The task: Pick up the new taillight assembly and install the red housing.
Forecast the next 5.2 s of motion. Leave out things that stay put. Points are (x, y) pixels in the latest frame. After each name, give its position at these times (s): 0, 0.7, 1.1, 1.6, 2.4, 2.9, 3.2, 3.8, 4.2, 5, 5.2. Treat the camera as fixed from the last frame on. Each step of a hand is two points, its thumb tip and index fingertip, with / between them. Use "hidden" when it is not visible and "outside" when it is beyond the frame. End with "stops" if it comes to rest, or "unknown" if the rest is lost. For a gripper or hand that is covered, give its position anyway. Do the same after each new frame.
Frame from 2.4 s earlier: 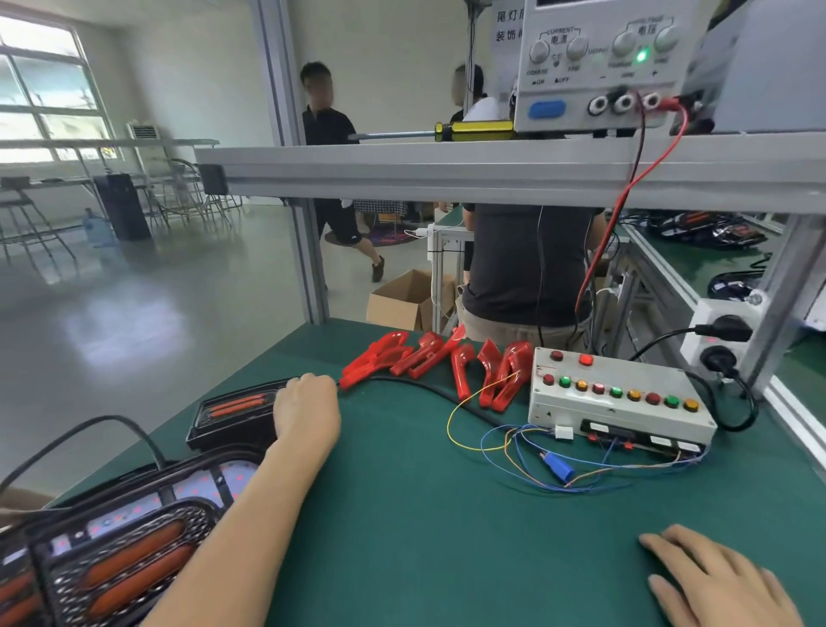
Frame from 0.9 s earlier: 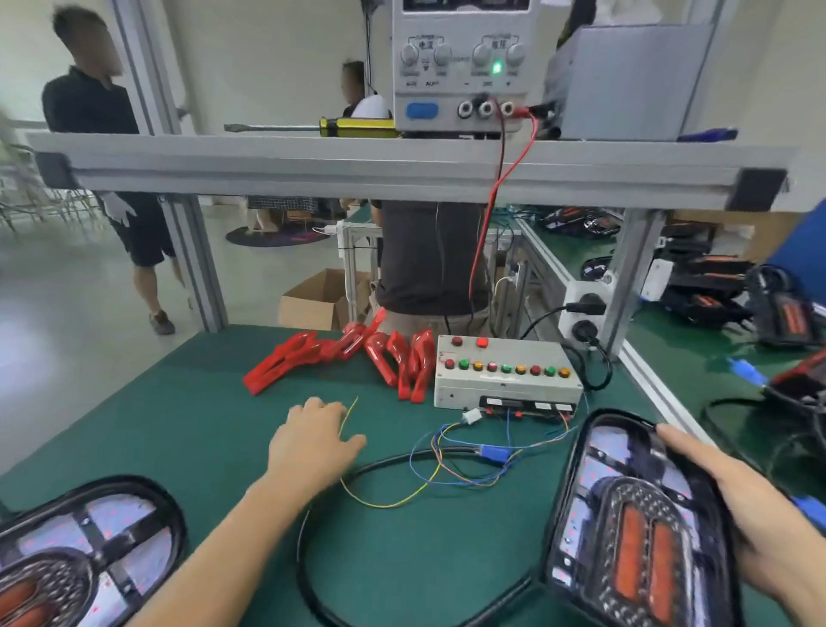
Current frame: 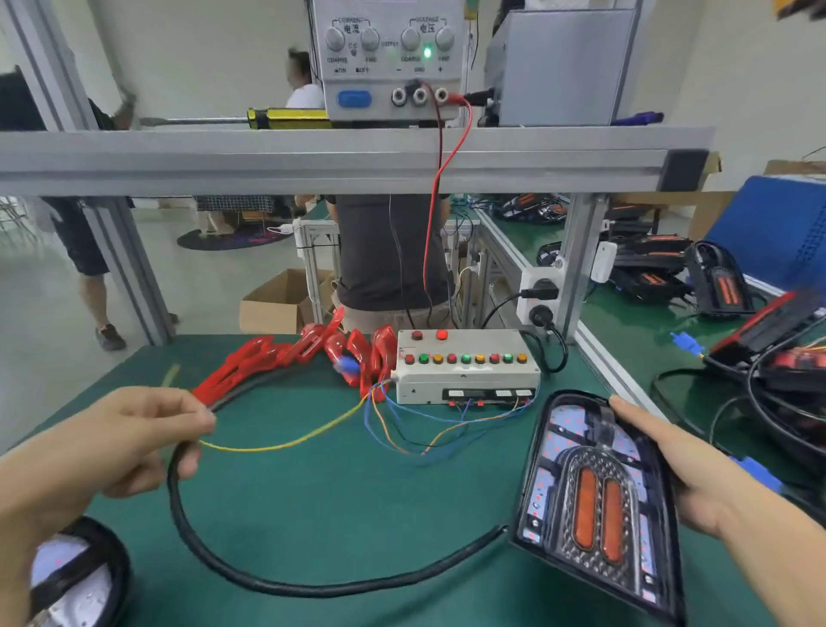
black taillight assembly with cable: (599, 502) (558, 464) (561, 464) (563, 461) (563, 466) (556, 463) (562, 463) (571, 466) (577, 469) (532, 449) (549, 445)
curved red housing piece: (383, 357) (383, 357) (383, 357) (383, 357) (385, 350) (379, 389) (369, 384) (465, 359) (544, 379) (564, 417) (521, 436)
left hand: (225, 424)/(202, 437) (228, 408)/(238, 413) (226, 423)/(228, 422) (205, 445)/(177, 474) (391, 369)/(392, 356) (375, 364)/(363, 364) (358, 358)/(358, 362) (447, 346)/(463, 336) (516, 369)/(533, 373) (491, 365)/(522, 386) (468, 362)/(516, 389)
right hand: (605, 408)/(581, 433) (575, 387)/(564, 412) (576, 387)/(565, 409) (568, 403)/(560, 427) (568, 420)/(563, 408) (564, 413)/(573, 393) (572, 428)/(573, 424) (567, 396)/(557, 381) (562, 426)/(548, 424) (565, 462)/(555, 416) (523, 489)/(523, 428)

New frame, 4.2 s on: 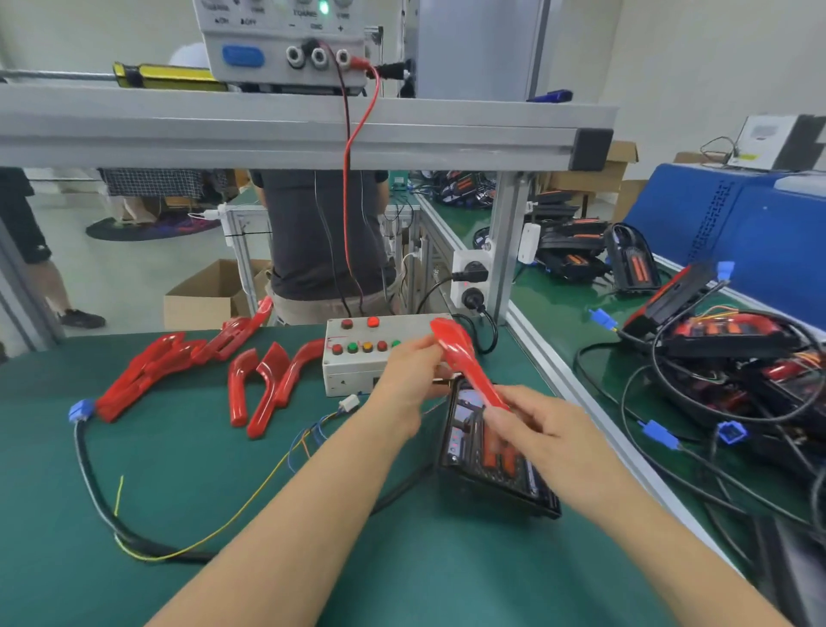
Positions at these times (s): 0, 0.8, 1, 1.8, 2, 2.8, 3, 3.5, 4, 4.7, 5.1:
black taillight assembly with cable: (497, 450) (453, 433) (469, 428) (470, 416) (471, 414) (471, 422) (474, 424) (474, 426) (465, 414) (466, 423) (464, 424)
curved red housing piece: (467, 362) (484, 399) (443, 421) (428, 407) (426, 408) (423, 417) (425, 418) (427, 422) (424, 422) (419, 425) (421, 437)
left hand: (443, 353)/(459, 357) (419, 351)/(451, 369) (395, 349)/(444, 373) (397, 353)/(441, 368) (397, 352)/(441, 367) (394, 357)/(439, 370) (396, 361)/(443, 374) (433, 369)/(441, 373) (423, 358)/(418, 354) (421, 375)/(417, 371) (421, 373)/(417, 370)
right hand: (483, 407)/(469, 407) (485, 443)/(476, 398) (445, 476)/(445, 413) (446, 497)/(451, 441) (439, 498)/(448, 440) (440, 489)/(451, 443) (447, 505)/(455, 446) (434, 507)/(447, 444) (465, 475)/(455, 454) (435, 491)/(439, 470) (480, 446)/(468, 443)

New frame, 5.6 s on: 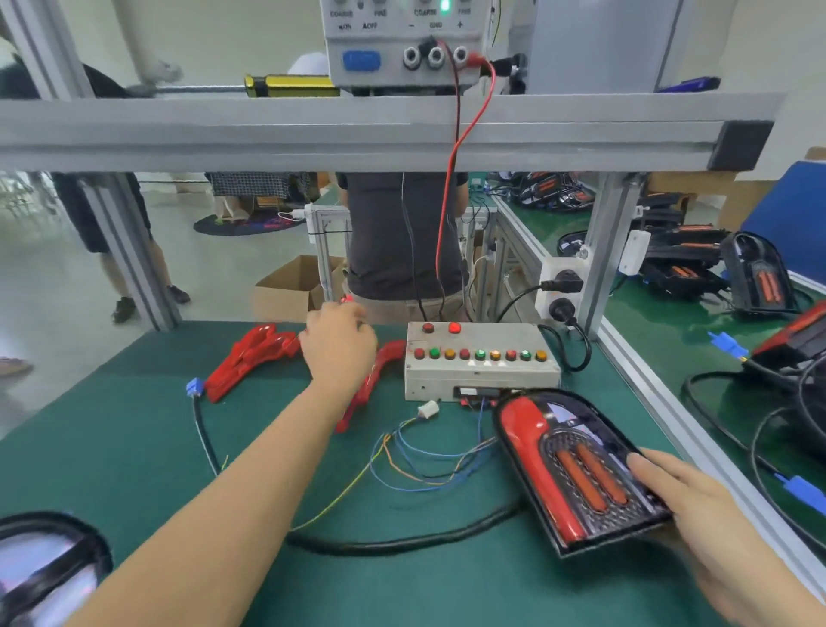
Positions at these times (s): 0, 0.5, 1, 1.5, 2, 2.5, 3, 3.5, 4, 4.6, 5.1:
black taillight assembly with cable: (581, 468) (578, 470) (574, 472) (571, 472) (569, 505) (574, 476) (587, 474) (575, 478) (576, 480) (569, 476) (565, 481)
curved red housing piece: (541, 468) (535, 472) (530, 473) (525, 471) (550, 516) (525, 471) (540, 468) (529, 477) (528, 480) (524, 477) (519, 484)
curved red housing piece: (241, 358) (248, 344) (236, 355) (281, 309) (559, 346) (616, 428) (613, 434) (624, 438) (626, 443) (611, 433) (611, 436)
left hand: (354, 327)/(363, 314) (248, 375)/(237, 352) (229, 378)/(218, 376) (274, 314)/(261, 328) (556, 370)/(583, 377) (492, 417)/(492, 420) (495, 432)/(498, 416) (556, 388)/(533, 397) (559, 392)/(542, 392) (544, 362)/(539, 385) (545, 360)/(542, 387)
right hand: (624, 463)/(606, 462) (614, 466)/(602, 467) (611, 462)/(596, 468) (611, 461)/(601, 462) (524, 414)/(542, 348) (649, 456)/(629, 465) (637, 463)/(609, 461) (631, 475)/(606, 428) (627, 489)/(599, 478) (630, 518)/(633, 471) (611, 500)/(604, 457)

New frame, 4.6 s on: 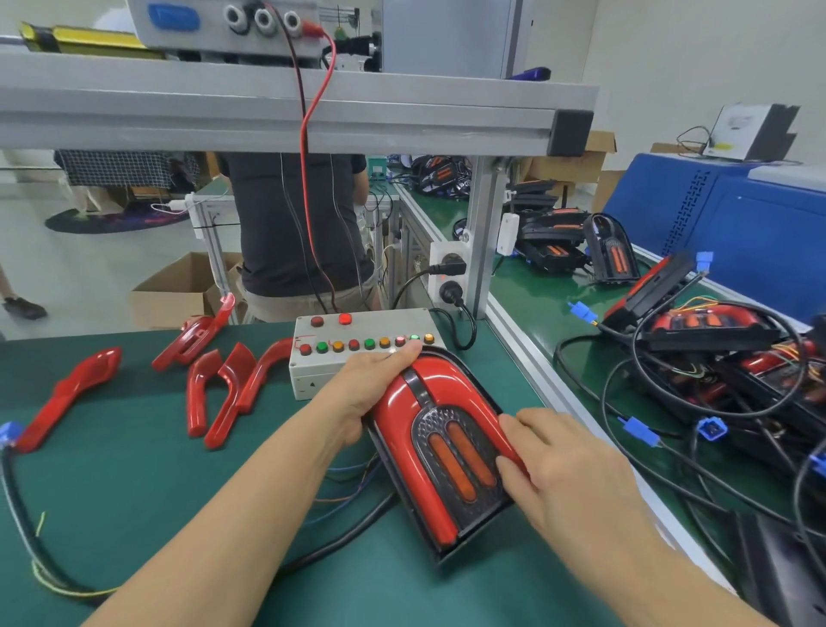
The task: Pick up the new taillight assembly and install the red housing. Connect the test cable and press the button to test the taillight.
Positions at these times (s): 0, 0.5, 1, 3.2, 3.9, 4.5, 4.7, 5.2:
black taillight assembly with cable: (449, 452) (444, 459) (445, 458) (632, 316) (496, 407) (475, 388) stops
curved red housing piece: (408, 462) (401, 469) (400, 471) (618, 287) (470, 397) (456, 374) stops
curved red housing piece: (475, 407) (470, 410) (474, 419) (663, 313) (542, 398) (516, 373) stops
colored test wires with white connector: (342, 491) (342, 491) (342, 491) (342, 491) (342, 491) (342, 491) (320, 424) (343, 415)
left hand: (425, 345)/(424, 368) (425, 343)/(427, 370) (431, 358)/(430, 376) (128, 444)/(118, 441) (335, 335)/(357, 332) (295, 336)/(306, 314) (321, 415)/(301, 419) (355, 390)/(370, 379)
right hand: (504, 481)/(503, 438) (483, 469)/(478, 429) (481, 468)/(466, 453) (701, 295)/(633, 280) (543, 375)/(535, 389) (436, 416)/(432, 411) (435, 434)/(434, 427) (430, 408)/(416, 390)

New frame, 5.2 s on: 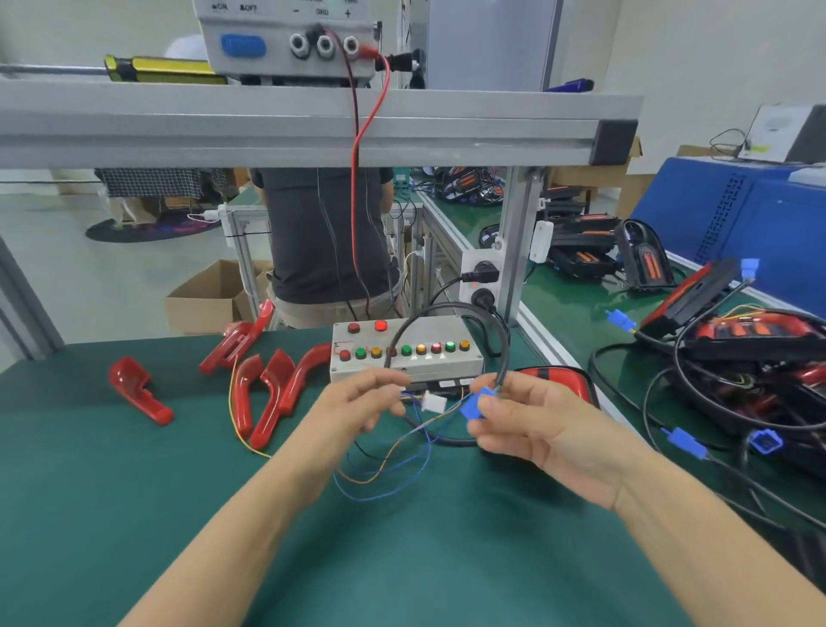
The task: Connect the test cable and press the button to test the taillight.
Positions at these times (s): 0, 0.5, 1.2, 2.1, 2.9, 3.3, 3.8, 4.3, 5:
black taillight assembly with cable: (552, 392) (552, 392) (552, 392) (588, 409) (556, 425) (566, 398) (559, 422) stops
curved red housing piece: (528, 375) (528, 375) (528, 375) (550, 391) (512, 418) (526, 384) (521, 405) (517, 408) (521, 402)
curved red housing piece: (578, 387) (578, 387) (578, 387) (622, 399) (589, 413) (604, 391) (594, 412) stops
colored test wires with white connector: (400, 420) (397, 414) (404, 431) (392, 462) (433, 514) (433, 514) (447, 530) (442, 537) (442, 537)
left hand: (401, 396)/(414, 386) (403, 397)/(409, 390) (420, 407)/(425, 400) (402, 449)/(414, 455) (435, 411)/(428, 373) (456, 431)/(459, 387) (456, 433)/(448, 434) (322, 376)/(339, 340) (345, 546)/(313, 523)
right hand: (481, 415)/(464, 397) (453, 384)/(454, 392) (440, 378)/(441, 399) (607, 410)/(597, 405) (573, 432)/(556, 425) (585, 412)/(565, 396) (574, 424)/(557, 419) (612, 408)/(567, 404) (607, 415)/(567, 403)

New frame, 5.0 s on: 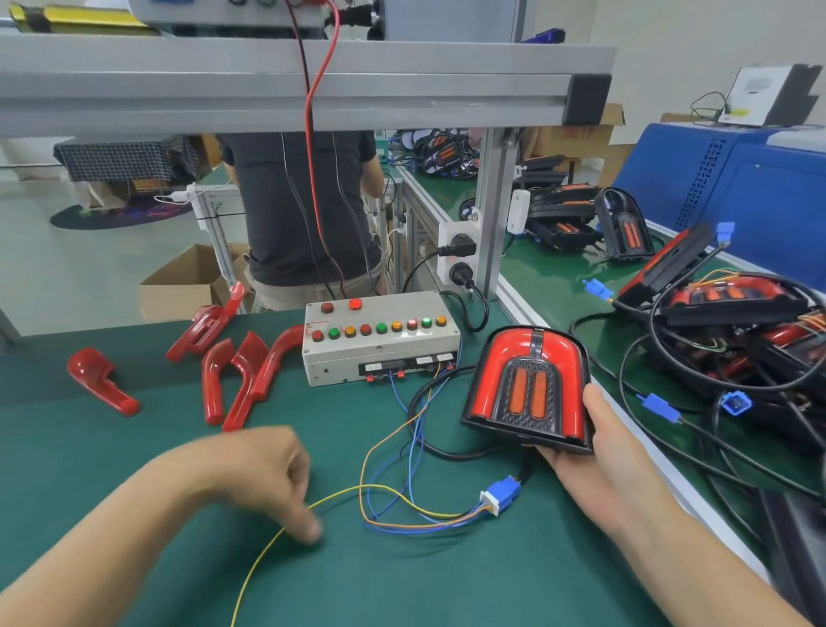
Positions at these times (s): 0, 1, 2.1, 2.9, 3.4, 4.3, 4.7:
black taillight assembly with cable: (530, 388) (529, 393) (525, 392) (514, 401) stops
curved red housing piece: (492, 375) (486, 385) (482, 385) (472, 395) (471, 400) (472, 395) (471, 392)
curved red housing piece: (572, 381) (570, 387) (566, 385) (554, 392) stops
left hand: (318, 528)/(286, 506) (267, 450)/(299, 429) (305, 373)/(316, 321) (306, 366)/(315, 326) (447, 347)/(430, 307) (419, 369)/(420, 312) (407, 372)/(420, 312)
right hand: (582, 384)/(544, 374) (572, 364)/(534, 367) (578, 356)/(532, 361) (560, 365)/(517, 375) (561, 368)/(520, 379) (569, 369)/(528, 375) (569, 369)/(525, 375)

